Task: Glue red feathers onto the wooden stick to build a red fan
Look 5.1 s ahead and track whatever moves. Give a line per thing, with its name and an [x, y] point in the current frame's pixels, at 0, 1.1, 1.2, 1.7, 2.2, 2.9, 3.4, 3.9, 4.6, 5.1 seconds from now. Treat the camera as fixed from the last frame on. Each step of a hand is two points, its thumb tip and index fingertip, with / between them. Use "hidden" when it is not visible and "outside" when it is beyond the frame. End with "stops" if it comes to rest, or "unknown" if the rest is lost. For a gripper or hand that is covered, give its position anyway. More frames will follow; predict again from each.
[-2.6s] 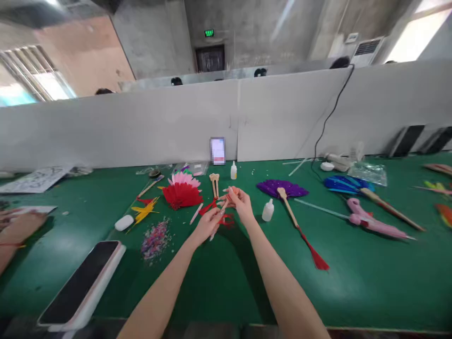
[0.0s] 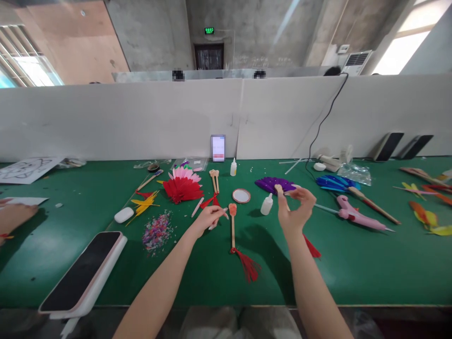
white glue bottle with yellow label: [267, 204] [247, 213] [245, 214] [229, 189] [233, 189] [234, 193] [225, 185] [232, 199] [231, 191] [236, 199]
left hand: [226, 209]/[227, 218] [243, 226]/[257, 215] [243, 218]/[249, 205] [231, 169]/[230, 180] [238, 177]/[238, 190] [232, 173]/[238, 180] [221, 170]/[232, 181] [231, 175]/[236, 187] [230, 176]/[236, 186] [236, 177]/[241, 189]
right hand: [278, 194]/[295, 185] [262, 206]/[246, 223] [267, 206]/[246, 221] [227, 247]/[223, 231] [228, 243]/[222, 229] stops

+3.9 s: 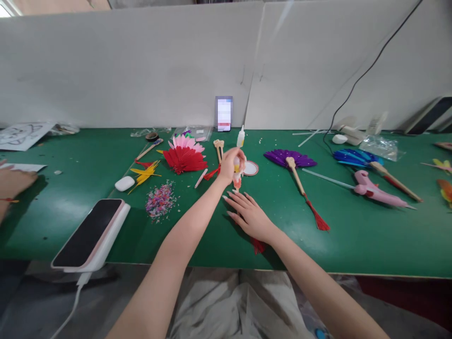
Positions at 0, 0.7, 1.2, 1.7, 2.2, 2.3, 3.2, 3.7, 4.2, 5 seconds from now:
white glue bottle with yellow label: [237, 169] [237, 161] [242, 170] [238, 161] [239, 163] [239, 167] [231, 163] [231, 161] [238, 160] [238, 154]
left hand: [238, 141]/[243, 156] [238, 143]/[244, 156] [244, 144]/[249, 159] [240, 143]/[247, 156] [240, 144]/[249, 160] [240, 143]/[247, 159] [229, 140]/[230, 151] [231, 133]/[237, 144] [245, 138]/[250, 140] [244, 144]/[246, 140]

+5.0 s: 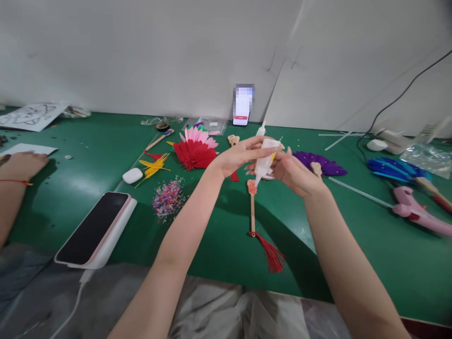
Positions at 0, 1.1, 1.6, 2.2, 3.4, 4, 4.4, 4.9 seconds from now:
white glue bottle with yellow label: [266, 159] [263, 170] [267, 166] [262, 168] stops
left hand: [275, 147]/[276, 142] [267, 185]/[279, 165] [279, 175]/[283, 160] [272, 175]/[274, 163] [275, 174]/[279, 160] stops
right hand: [282, 156]/[257, 155] [260, 176]/[257, 167] [266, 172]/[262, 165] [260, 174]/[256, 167] stops

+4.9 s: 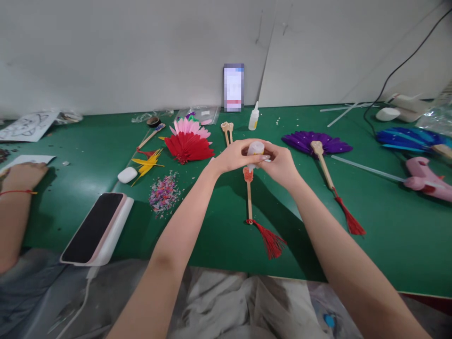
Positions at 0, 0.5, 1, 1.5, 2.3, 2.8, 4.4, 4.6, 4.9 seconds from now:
white glue bottle with yellow label: [255, 152] [255, 151] [256, 153] [255, 153] [245, 140] [246, 153] hidden [252, 146] [255, 145]
left hand: [267, 160]/[272, 146] [268, 161]/[274, 143] [266, 162]/[273, 143] [266, 159]/[270, 147] [258, 134]/[260, 132] [257, 119]/[258, 134] unknown
right hand: [254, 159]/[249, 150] [251, 160]/[251, 149] [252, 162]/[253, 154] [252, 159]/[254, 153] [249, 160]/[258, 146] [275, 136]/[267, 138] unknown

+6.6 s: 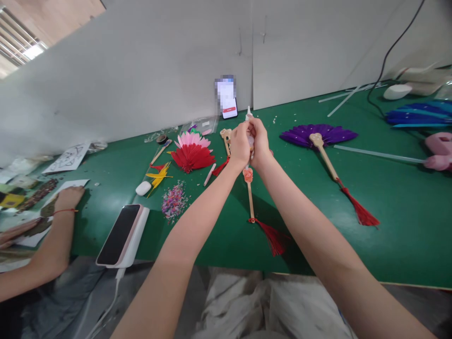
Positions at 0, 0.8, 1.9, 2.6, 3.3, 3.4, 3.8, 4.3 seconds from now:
white glue bottle with yellow label: [251, 143] [237, 147] [226, 162] [227, 162] [225, 189] [225, 193] [231, 199] [225, 201]
left hand: [245, 119]/[251, 128] [244, 125]/[240, 129] [228, 156]/[227, 163] [223, 153]/[230, 156] unknown
right hand: [249, 115]/[240, 123] [237, 159]/[234, 151] [249, 178]/[246, 178] [241, 238]/[236, 212] [246, 268]/[237, 241] [246, 267]/[237, 242] [243, 265]/[242, 233] [242, 267]/[241, 234]

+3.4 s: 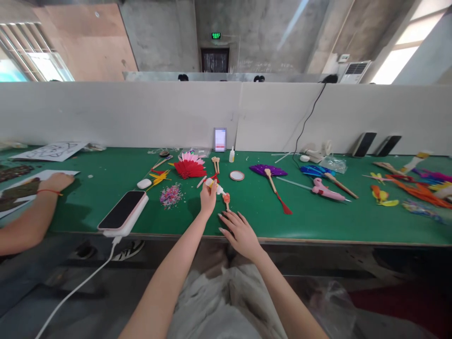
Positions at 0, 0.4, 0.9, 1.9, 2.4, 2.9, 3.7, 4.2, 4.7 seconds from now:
left hand: [216, 183]/[215, 184] [227, 190]/[221, 189] [224, 188]/[219, 193] [220, 185]/[216, 194] stops

